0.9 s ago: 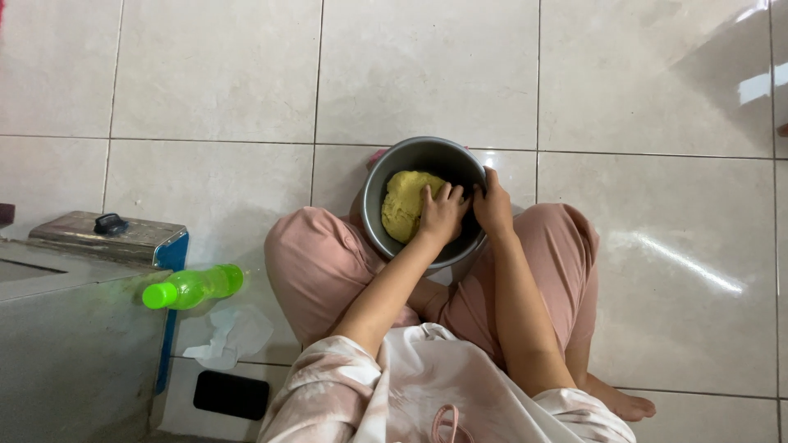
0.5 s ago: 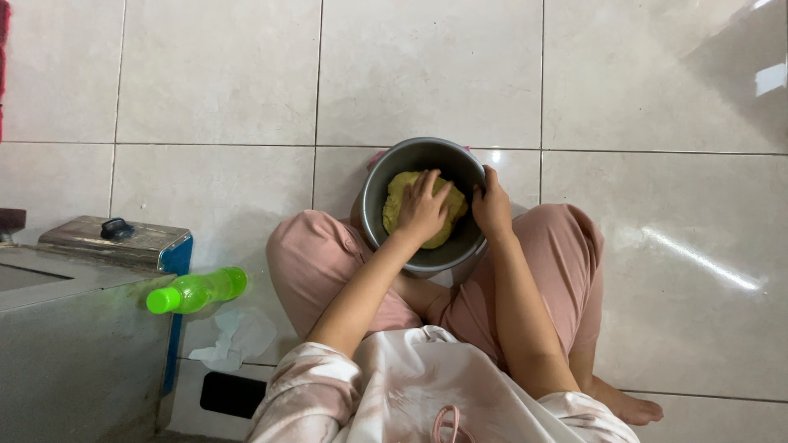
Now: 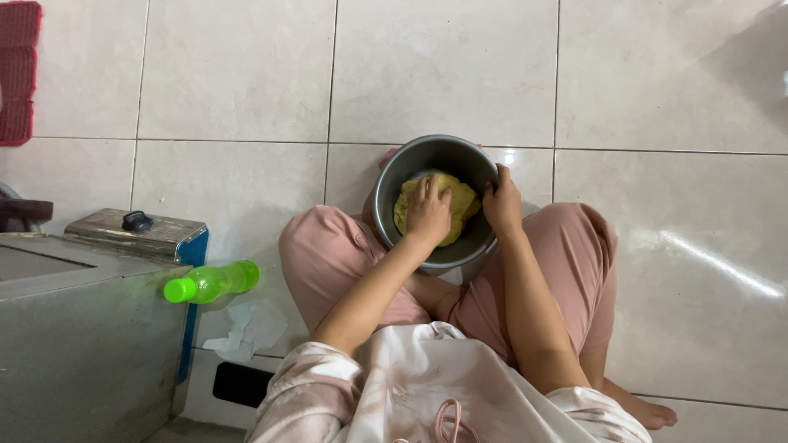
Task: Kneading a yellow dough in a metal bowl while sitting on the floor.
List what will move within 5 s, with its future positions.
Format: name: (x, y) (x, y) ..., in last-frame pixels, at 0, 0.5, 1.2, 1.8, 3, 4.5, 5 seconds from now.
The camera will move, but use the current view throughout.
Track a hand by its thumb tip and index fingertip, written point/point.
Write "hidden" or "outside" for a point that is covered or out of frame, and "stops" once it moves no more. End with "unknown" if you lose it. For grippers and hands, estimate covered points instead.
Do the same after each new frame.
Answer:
left hand: (447, 209)/(447, 193) (463, 206)/(473, 189) (436, 206)/(431, 191) (393, 176)/(392, 152) (384, 175)/(388, 153) (462, 211)/(468, 189) (462, 211)/(466, 192)
right hand: (491, 184)/(495, 166) (491, 184)/(496, 167) (489, 186)/(493, 169) (401, 201)/(401, 173) (399, 202)/(404, 183) (483, 197)/(474, 181) (483, 199)/(475, 182)

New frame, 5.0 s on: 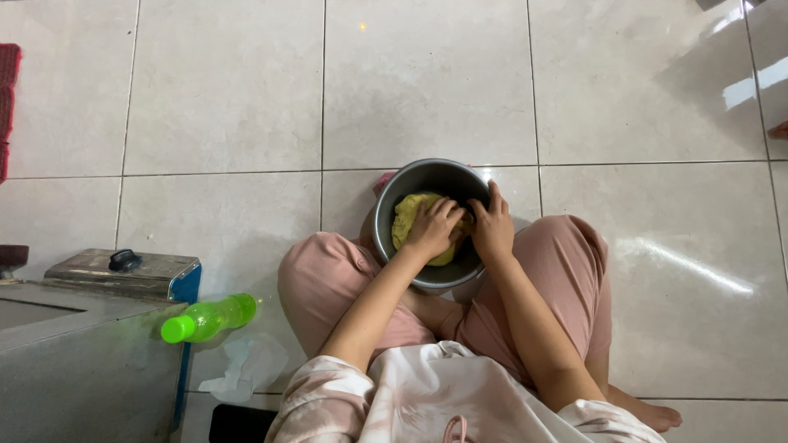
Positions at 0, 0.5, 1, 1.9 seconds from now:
left hand: (460, 232)/(462, 213) (450, 211)/(438, 203) (434, 249)/(435, 248) (386, 202)/(387, 176)
right hand: (480, 218)/(471, 203) (483, 220)/(473, 204) (436, 212)/(436, 193) (409, 224)/(412, 204)

